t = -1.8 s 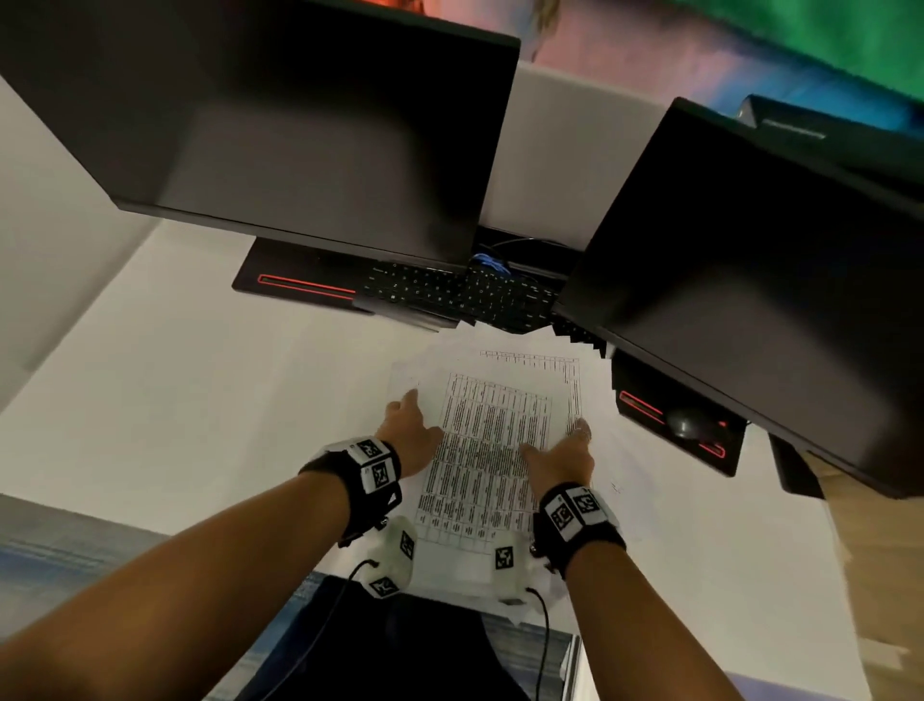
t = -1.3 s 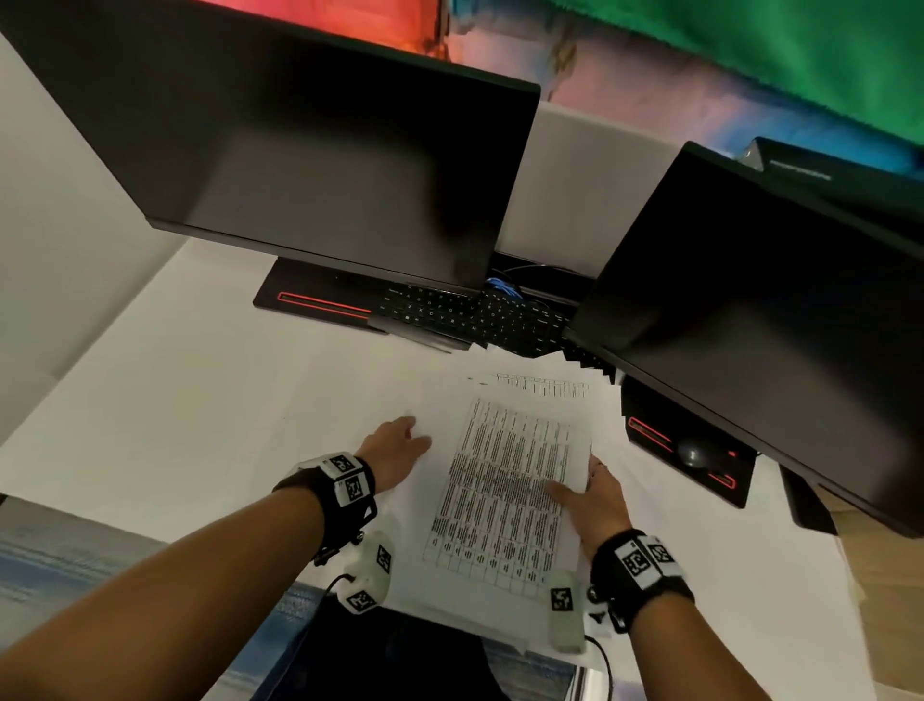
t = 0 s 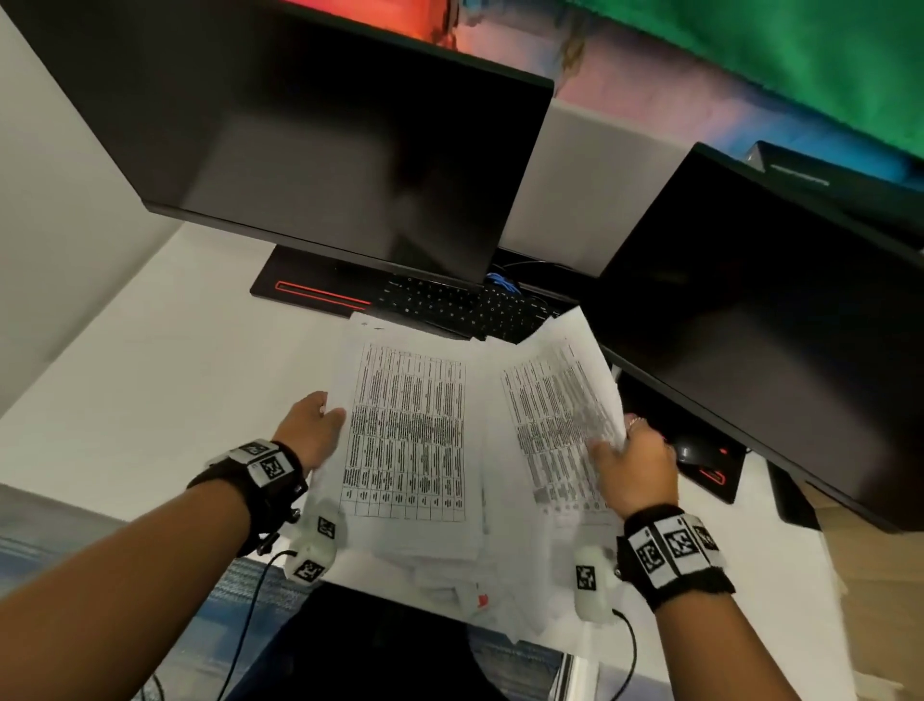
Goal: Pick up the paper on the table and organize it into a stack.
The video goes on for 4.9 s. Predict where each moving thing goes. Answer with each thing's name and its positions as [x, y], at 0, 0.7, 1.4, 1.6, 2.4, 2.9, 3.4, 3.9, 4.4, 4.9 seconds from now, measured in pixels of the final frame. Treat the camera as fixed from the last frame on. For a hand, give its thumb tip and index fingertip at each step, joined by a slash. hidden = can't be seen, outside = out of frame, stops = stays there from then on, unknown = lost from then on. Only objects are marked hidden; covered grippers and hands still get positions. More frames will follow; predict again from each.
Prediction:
stack of printed white papers: [409, 437] [404, 438] [467, 461] [462, 470] [403, 422] [399, 432] [402, 446] [456, 454] [426, 446] [396, 422]
left hand: [341, 408]/[342, 412] [352, 405]/[357, 401] [382, 425]/[379, 420] [374, 418]/[378, 419] [351, 403]/[342, 376] [348, 414]/[343, 386] [351, 425]/[349, 401] [376, 396]/[381, 409] [379, 429]/[372, 408] [354, 408]/[346, 382]
right hand: [593, 441]/[605, 439] [663, 337]/[686, 308] [522, 448]/[551, 437] [512, 480]/[542, 464] [526, 483]/[574, 456] [541, 478]/[584, 422] [622, 396]/[643, 391] [521, 439]/[544, 415] [522, 461]/[572, 440] [528, 482]/[556, 476]

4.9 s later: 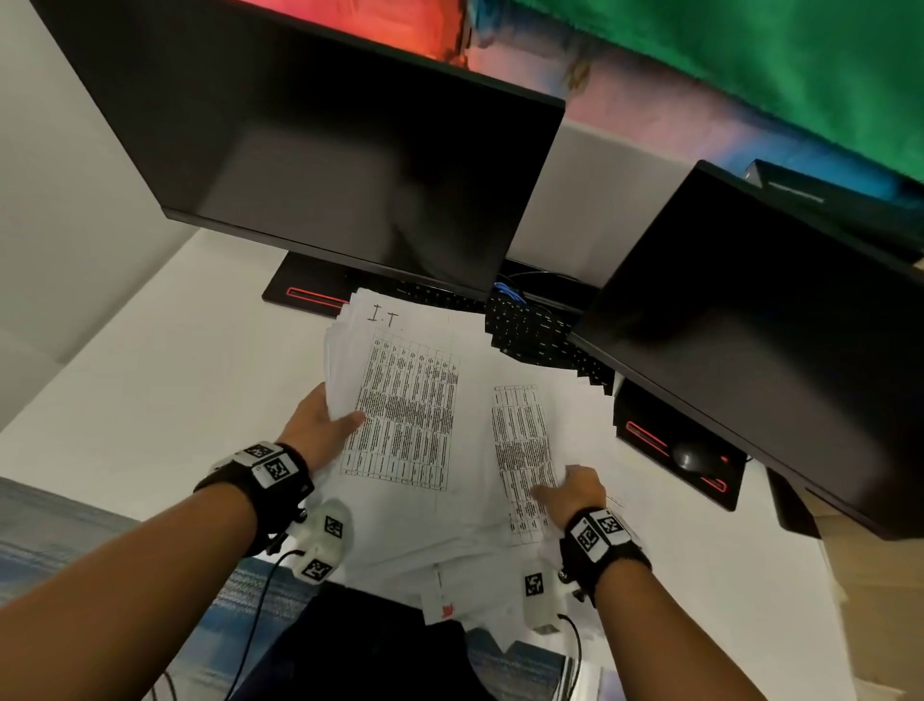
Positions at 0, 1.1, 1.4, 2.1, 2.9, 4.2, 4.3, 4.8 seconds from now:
stack of printed white papers: [404, 426] [461, 441] [449, 433] [484, 361] [436, 320] [405, 374] [401, 386] [398, 437]
left hand: [364, 411]/[356, 386] [392, 401]/[387, 407] [404, 422]/[396, 410] [429, 371]/[404, 322] [377, 343]/[362, 372] [362, 392]/[350, 420] [359, 402]/[332, 435] [355, 442]/[336, 464]
right hand: [533, 487]/[561, 482] [530, 460]/[553, 434] [494, 458]/[522, 433] [534, 384]/[565, 358] [489, 482]/[566, 450] [533, 495]/[606, 463] [540, 495]/[603, 483] [588, 426]/[593, 409]

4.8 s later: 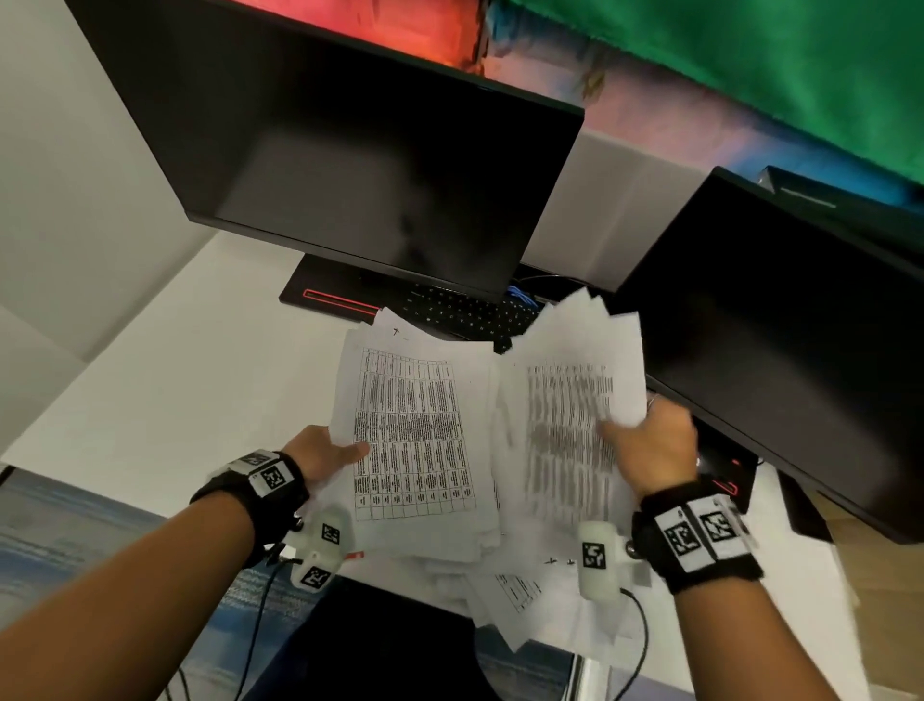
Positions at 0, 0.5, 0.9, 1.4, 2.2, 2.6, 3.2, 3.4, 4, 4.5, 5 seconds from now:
stack of printed white papers: [413, 437] [458, 441] [426, 442] [429, 442] [452, 439] [436, 445] [428, 445] [414, 438] [403, 403] [392, 396] [384, 395]
left hand: [371, 441]/[352, 462] [363, 407]/[359, 431] [374, 429]/[368, 434] [378, 432]/[372, 436] [366, 403]/[368, 435] [381, 436]/[363, 430] [371, 434]/[355, 422] [358, 424]/[350, 409] [344, 407]/[351, 392] [334, 405]/[338, 388] [322, 408]/[325, 393]
right hand: [603, 427]/[608, 410] [518, 428]/[561, 410] [528, 449]/[569, 437] [525, 466]/[560, 472] [512, 435]/[542, 430] [516, 448]/[532, 429] [606, 481]/[616, 465] [640, 465]/[652, 464] [518, 505]/[569, 461] [554, 477]/[586, 483] [543, 487]/[561, 480]

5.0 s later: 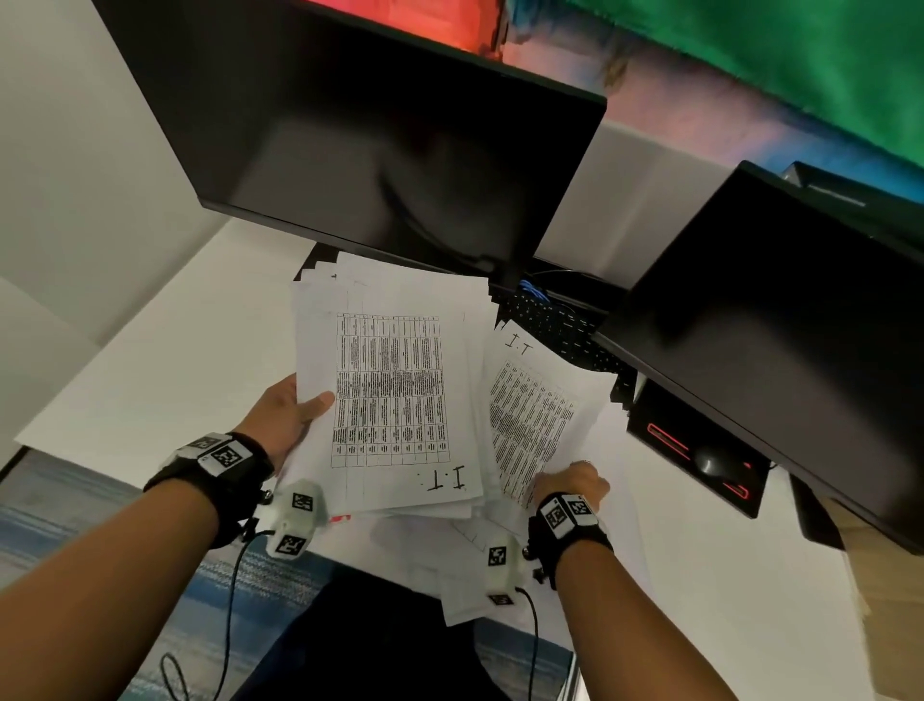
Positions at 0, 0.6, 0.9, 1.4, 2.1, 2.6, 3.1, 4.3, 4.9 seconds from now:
stack of printed white papers: [393, 387] [425, 440] [462, 425] [435, 439] [435, 432] [418, 436] [474, 433] [462, 432] [456, 437]
left hand: [331, 398]/[334, 383] [375, 431]/[378, 420] [371, 406]/[385, 423] [383, 428]/[376, 431] [382, 424]/[373, 419] [385, 426]/[375, 416] [388, 379]/[390, 415] [366, 371]/[365, 410] [408, 382]/[378, 400]
right hand: [550, 484]/[569, 477] [649, 353]/[736, 277] [536, 433]/[561, 377] [568, 486]/[624, 488] [575, 464]/[594, 465] [708, 328]/[730, 312] [555, 435]/[574, 416] [539, 426]/[542, 414] [516, 441]/[540, 410]

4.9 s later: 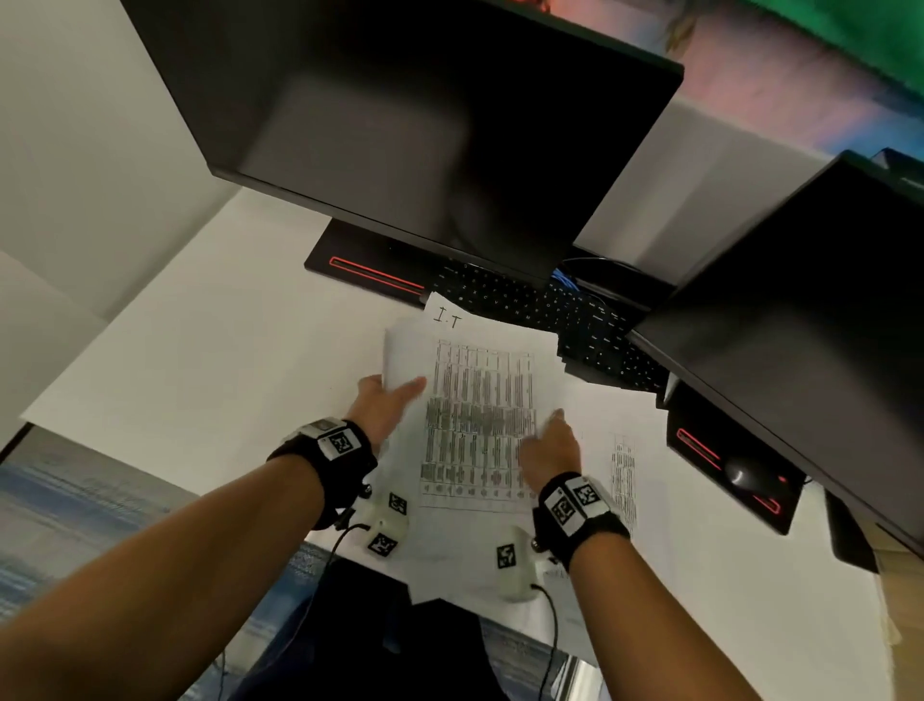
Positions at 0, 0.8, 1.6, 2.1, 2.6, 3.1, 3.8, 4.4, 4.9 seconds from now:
stack of printed white papers: [474, 434] [500, 363] [515, 356] [512, 369] [501, 343] [414, 418] [413, 427] [459, 441] [461, 436]
left hand: [427, 375]/[394, 390] [425, 335]/[434, 308] [435, 323]/[390, 258] [447, 357]/[407, 285] [444, 320]/[424, 334] [372, 389]/[348, 406] [368, 400]/[349, 405] [391, 366]/[382, 406] [373, 389]/[374, 396]
right hand: [537, 442]/[564, 409] [574, 379]/[596, 350] [553, 395]/[623, 335] [559, 400]/[620, 345] [579, 474]/[667, 478] [556, 491]/[636, 488] [692, 364]/[733, 329] [543, 425]/[576, 403] [561, 431]/[566, 414]

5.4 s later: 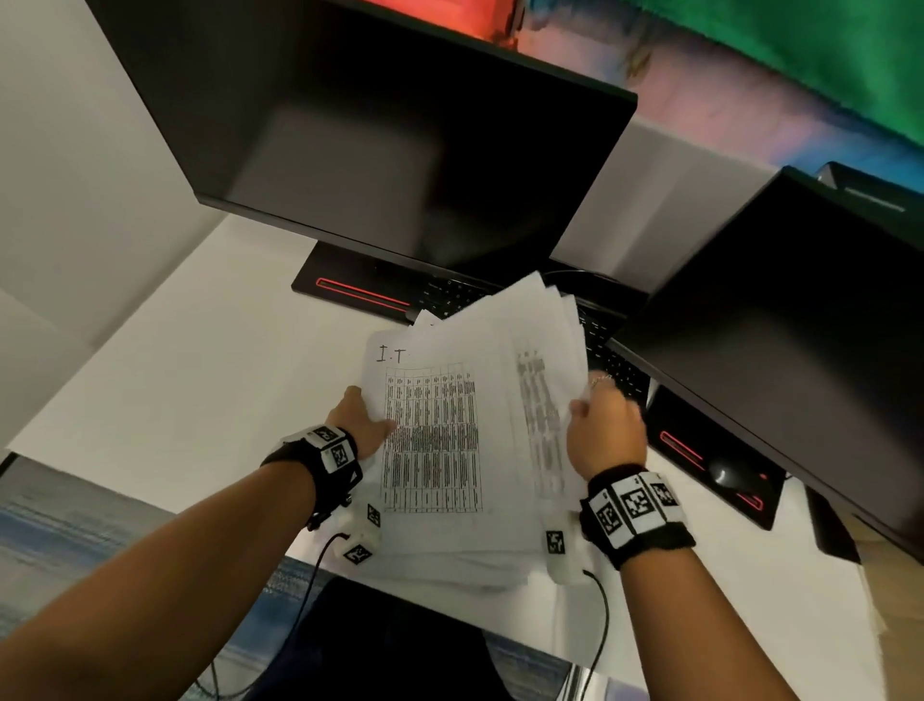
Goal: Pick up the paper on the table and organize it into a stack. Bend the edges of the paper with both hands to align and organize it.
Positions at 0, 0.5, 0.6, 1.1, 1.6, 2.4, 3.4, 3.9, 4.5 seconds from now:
stack of printed white papers: [462, 441] [532, 339] [508, 367] [450, 448] [451, 470] [500, 361] [499, 377] [501, 377] [501, 386]
left hand: [393, 421]/[359, 403] [395, 423]/[364, 409] [400, 417]/[378, 419] [394, 391]/[375, 400] [415, 427]/[388, 412] [443, 361]/[413, 305] [399, 280]/[400, 277] [414, 272]/[417, 272] [429, 368]/[433, 335]
right hand: [581, 404]/[582, 392] [688, 293]/[683, 252] [626, 332]/[623, 300] [520, 448]/[534, 433] [514, 485]/[531, 476] [552, 388]/[603, 343] [543, 406]/[577, 368] [543, 406]/[571, 371] [558, 394]/[580, 370]

